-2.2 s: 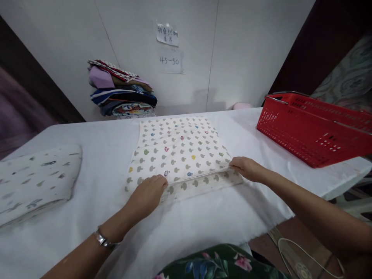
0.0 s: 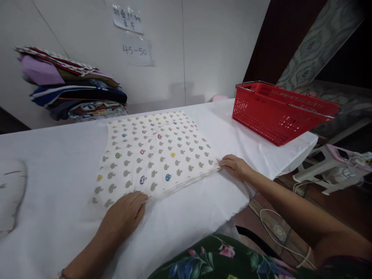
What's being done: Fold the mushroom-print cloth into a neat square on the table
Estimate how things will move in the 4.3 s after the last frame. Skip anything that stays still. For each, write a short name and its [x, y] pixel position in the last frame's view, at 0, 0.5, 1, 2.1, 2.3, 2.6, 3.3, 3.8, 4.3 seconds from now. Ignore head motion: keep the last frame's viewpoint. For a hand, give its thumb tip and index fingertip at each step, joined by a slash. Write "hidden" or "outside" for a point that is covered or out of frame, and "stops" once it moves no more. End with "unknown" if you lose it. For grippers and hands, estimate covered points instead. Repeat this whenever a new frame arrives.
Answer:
left hand: [142, 204]/[147, 201] [143, 203]/[148, 200] [145, 202]/[150, 200] [147, 202]/[154, 196] [149, 200]/[154, 196] [148, 199]/[154, 195] [156, 195]/[157, 195] [160, 201]/[159, 199] [158, 197]/[159, 196]
right hand: [224, 165]/[219, 165] [217, 164]/[222, 168] [218, 167]/[223, 168] [219, 164]/[215, 159] [207, 175]/[202, 174] [200, 178]/[197, 176] [198, 176]/[195, 177] stops

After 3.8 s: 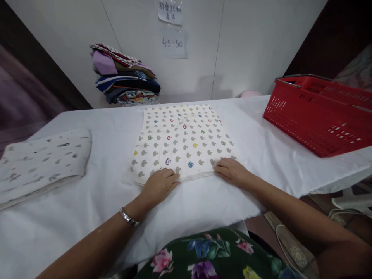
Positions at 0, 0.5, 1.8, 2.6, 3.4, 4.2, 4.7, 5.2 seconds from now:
left hand: [180, 182]/[178, 180] [178, 178]/[179, 178] [178, 183]/[177, 181] [166, 170]/[171, 172] [170, 159]/[174, 160] [173, 178]/[175, 180] [171, 177]/[175, 180] [171, 176]/[177, 177]
right hand: [218, 173]/[214, 172] [217, 171]/[213, 171] [218, 174]/[212, 173] [219, 165]/[215, 166] [215, 158]/[211, 159] [218, 173]/[213, 174] [223, 167]/[213, 167] [223, 168]/[213, 166]

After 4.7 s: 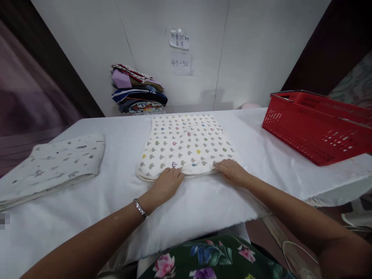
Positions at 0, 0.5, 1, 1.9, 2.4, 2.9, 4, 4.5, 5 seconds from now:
white mushroom-print cloth: [184, 143] [184, 143] [184, 142] [183, 139] [183, 139] [184, 139] [186, 130] [188, 141] [187, 141]
left hand: [176, 178]/[179, 181] [176, 177]/[181, 178] [174, 180]/[179, 180] [167, 172]/[178, 170] [169, 180]/[179, 177] [163, 170]/[172, 164] [177, 155]/[184, 153] [173, 181]/[190, 175] [179, 184]/[184, 173]
right hand: [224, 171]/[215, 171] [224, 172]/[215, 170] [223, 173]/[215, 171] [232, 159]/[230, 165] [235, 165]/[227, 168] [230, 165]/[227, 170] [232, 146]/[230, 151] [243, 167]/[236, 169] [241, 168]/[234, 170]

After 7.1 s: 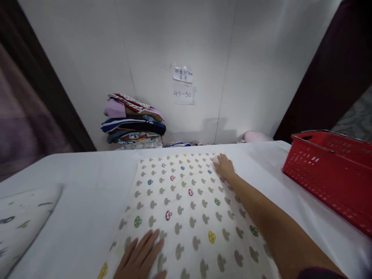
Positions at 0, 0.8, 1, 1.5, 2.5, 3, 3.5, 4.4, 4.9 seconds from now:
white mushroom-print cloth: [183, 212] [189, 215] [190, 217] outside [181, 263] outside [176, 278] [168, 278] outside
left hand: [159, 269]/[167, 242] outside/[167, 248] outside/[161, 259] outside outside outside outside outside outside
right hand: [217, 163]/[218, 159] [222, 199]/[221, 189] [225, 205]/[224, 194] outside outside outside outside outside outside

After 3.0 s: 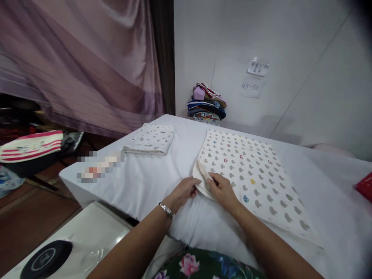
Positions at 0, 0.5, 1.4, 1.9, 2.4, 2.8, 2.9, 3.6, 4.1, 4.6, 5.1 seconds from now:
left hand: [202, 182]/[199, 185] [201, 179]/[202, 181] [200, 179]/[200, 182] [200, 180]/[200, 183] [200, 181]/[199, 183] [200, 180]/[198, 185] [200, 180]/[198, 185] [195, 178]/[192, 178] [197, 171]/[197, 176] [198, 180]/[196, 182] [199, 177]/[196, 181]
right hand: [210, 179]/[206, 177] [205, 185]/[201, 184] [212, 175]/[207, 170] [205, 182]/[199, 181] [203, 187]/[199, 187] [208, 179]/[203, 179] [208, 179]/[202, 178] [213, 172]/[209, 171] [212, 176]/[207, 171] [205, 184]/[198, 179] [204, 191]/[196, 183]

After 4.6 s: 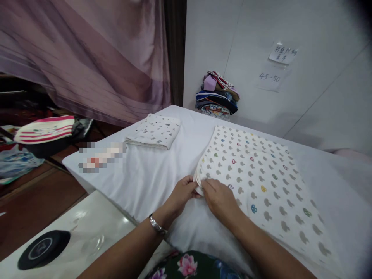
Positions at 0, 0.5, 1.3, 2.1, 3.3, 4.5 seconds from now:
white mushroom-print cloth: [247, 170] [246, 171] [252, 171] [252, 176] stops
left hand: [201, 183]/[199, 184] [203, 180]/[199, 183] [203, 178]/[198, 171] [202, 180]/[197, 172] stops
right hand: [209, 188]/[202, 182] [207, 195]/[199, 184] [240, 230]/[229, 226] [242, 223]/[237, 225] [270, 249]/[260, 241] [267, 252]/[257, 241]

